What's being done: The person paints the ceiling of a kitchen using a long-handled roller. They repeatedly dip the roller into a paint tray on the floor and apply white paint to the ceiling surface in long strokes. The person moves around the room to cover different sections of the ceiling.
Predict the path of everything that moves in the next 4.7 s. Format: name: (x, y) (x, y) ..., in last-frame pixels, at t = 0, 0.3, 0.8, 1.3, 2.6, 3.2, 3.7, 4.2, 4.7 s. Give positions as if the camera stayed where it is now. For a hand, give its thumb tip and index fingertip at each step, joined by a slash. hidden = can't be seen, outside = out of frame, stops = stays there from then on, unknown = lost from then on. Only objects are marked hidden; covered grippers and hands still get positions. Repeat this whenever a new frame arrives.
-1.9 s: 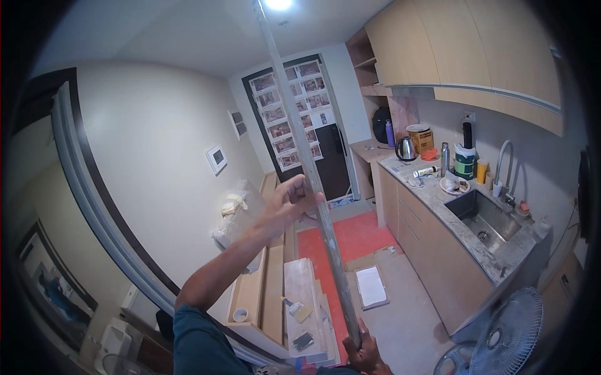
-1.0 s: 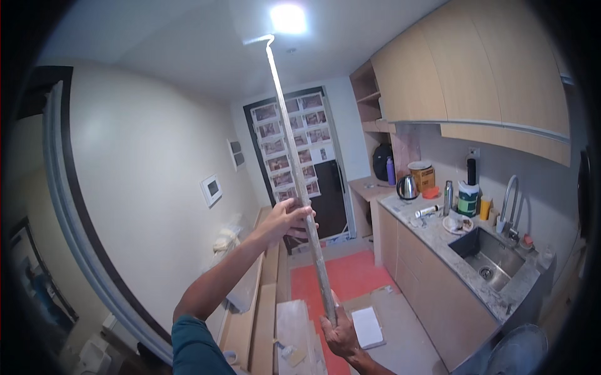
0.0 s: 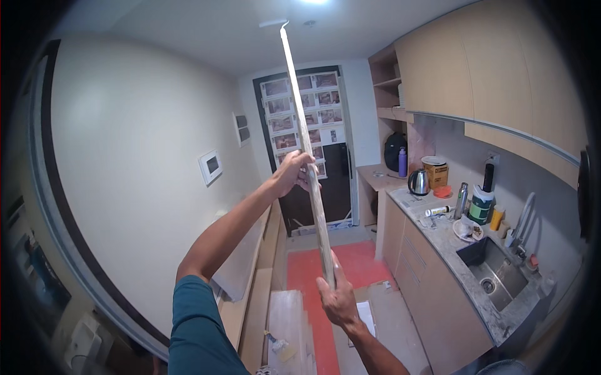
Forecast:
paint roller on a long wooden pole: (306, 141) (314, 171) (318, 215) (319, 215) (289, 120) (302, 161) (306, 221) (310, 239) (340, 237)
left hand: (314, 158)/(314, 159) (322, 212)/(323, 204) (338, 328)/(347, 302) (332, 339)/(333, 325) (292, 123)/(296, 127) (314, 199)/(311, 196) (327, 312)/(320, 302) (332, 338)/(322, 328) (363, 303)/(350, 298)
right hand: (323, 279)/(335, 252) (332, 343)/(343, 317) outside outside (295, 221)/(307, 197) (320, 342)/(331, 316) outside outside outside

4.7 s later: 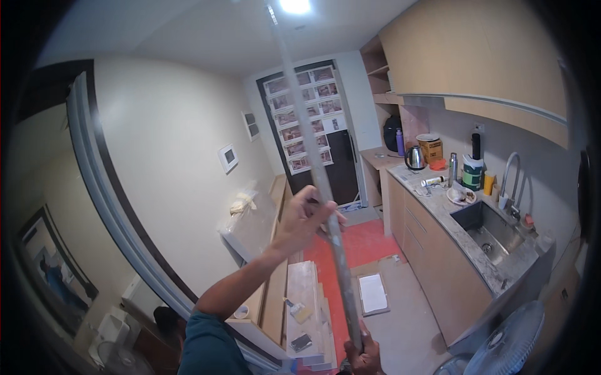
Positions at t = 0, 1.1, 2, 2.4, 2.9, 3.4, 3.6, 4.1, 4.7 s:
paint roller on a long wooden pole: (317, 169) (313, 140) (321, 144) (313, 128) (305, 116) (305, 109) (305, 119) (305, 114) (308, 128)
left hand: (332, 200)/(327, 204) (320, 163)/(317, 166) (337, 175)/(332, 176) (320, 142)/(317, 147) (306, 120)/(307, 123) (306, 113)/(307, 116) (307, 127)/(308, 131) (307, 128)/(306, 132) (317, 160)/(314, 162)
right hand: (344, 344)/(350, 331) (338, 294)/(348, 269) (349, 306)/(355, 290) (336, 260)/(343, 235) (315, 202)/(323, 185) (318, 185)/(324, 170) (320, 214)/(328, 196) (321, 228)/(330, 208) (330, 280)/(338, 261)

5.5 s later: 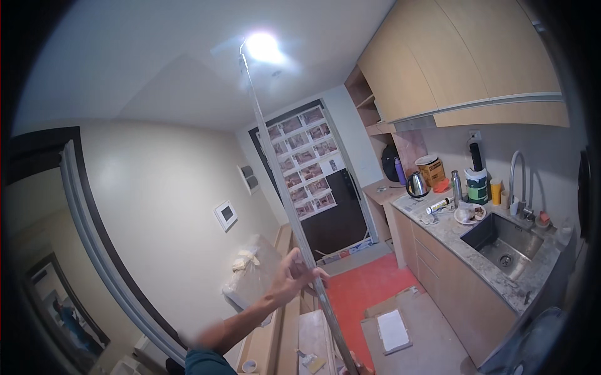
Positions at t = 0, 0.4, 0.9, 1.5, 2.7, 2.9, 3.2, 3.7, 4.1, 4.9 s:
paint roller on a long wooden pole: (286, 202) (290, 205) (289, 204) (291, 202) (296, 174) (304, 176) (313, 175) (316, 170) (307, 167) (307, 168)
left hand: (317, 267)/(312, 261) (322, 295)/(317, 285) (323, 289)/(319, 278) (314, 252)/(310, 247) (303, 184)/(301, 187) (314, 190)/(314, 191) (327, 192)/(325, 192) (328, 188)/(324, 189) (310, 180)/(309, 183) (307, 175)/(307, 177)
right hand: (344, 365)/(344, 358) outside/(347, 371) outside (345, 365)/(350, 345) (330, 291)/(336, 268) (349, 307)/(353, 282) (367, 321)/(366, 300) (373, 315)/(373, 289) (347, 298)/(350, 270) (336, 277)/(341, 254)

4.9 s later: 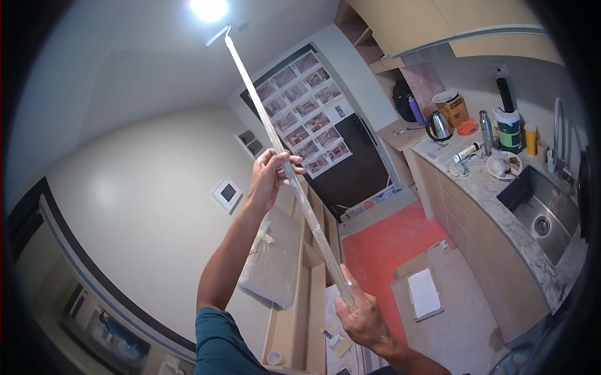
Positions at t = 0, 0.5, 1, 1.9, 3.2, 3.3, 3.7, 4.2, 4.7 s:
paint roller on a long wooden pole: (277, 143) (278, 139) (274, 125) (282, 137) (306, 108) (305, 108) (302, 124) (317, 145) (309, 124)
left hand: (284, 151)/(287, 152) (286, 149)/(290, 146) (278, 128)/(282, 128) (290, 145)/(292, 146) (318, 113)/(313, 117) (314, 115)/(311, 120) (313, 138)/(310, 140) (339, 172)/(333, 168) (326, 135)/(323, 137)
right hand: (339, 296)/(345, 262) (339, 280)/(346, 246) (312, 215)/(320, 188) (336, 254)/(341, 223) (390, 225)/(385, 194) (389, 228)/(383, 198) (378, 267)/(379, 231) (390, 313)/(395, 277) (383, 277)/(386, 240)

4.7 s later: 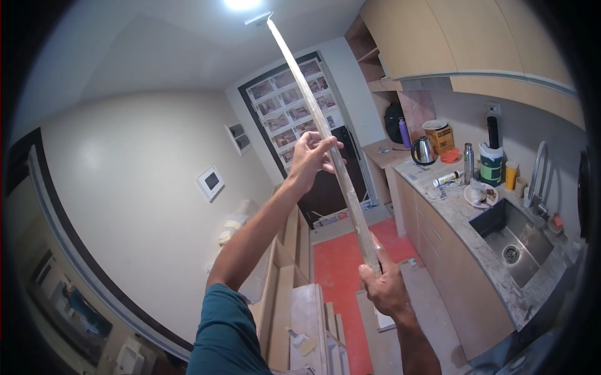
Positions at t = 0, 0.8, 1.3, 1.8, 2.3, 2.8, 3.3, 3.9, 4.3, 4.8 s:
paint roller on a long wooden pole: (322, 125) (313, 122) (339, 173) (318, 120) (319, 112) (320, 109) (318, 116) (318, 116) (322, 110) (323, 115)
left hand: (335, 137)/(330, 139) (324, 133)/(322, 134) (358, 207)/(351, 201) (324, 127)/(326, 126) (326, 118)/(324, 118) (323, 114)/(323, 114) (324, 123)/(322, 122) (325, 125)/(323, 124) (327, 116)/(327, 116) (328, 121)/(328, 120)
right hand: (367, 270)/(372, 238) (357, 263)/(364, 231) (386, 325)/(393, 300) (357, 219)/(360, 196) (357, 210)/(359, 188) (355, 199)/(356, 180) (354, 218)/(358, 197) (354, 214)/(359, 190) (356, 198)/(360, 175) (356, 211)/(362, 187)

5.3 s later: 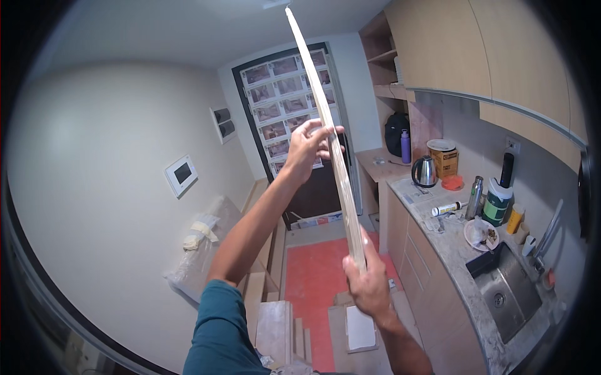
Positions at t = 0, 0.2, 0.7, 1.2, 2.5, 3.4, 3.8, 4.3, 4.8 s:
paint roller on a long wooden pole: (326, 116) (342, 118) (368, 101) (386, 119) (337, 179) (259, 136) (251, 136) (254, 144) (267, 145)
left hand: (330, 128)/(331, 124) (345, 128)/(345, 124) (374, 105)/(372, 106) (397, 138)/(385, 131) (357, 242)/(349, 232) (263, 149)/(261, 139) (261, 146)/(259, 137) (264, 156)/(263, 146) (275, 162)/(272, 149)
right hand: (352, 257)/(363, 224) (368, 253)/(375, 225) (402, 243)/(405, 211) (410, 295)/(417, 261) (374, 353)/(378, 330) (293, 308)/(299, 272) (277, 276)/(284, 246) (284, 288)/(289, 257) (297, 292)/(302, 264)

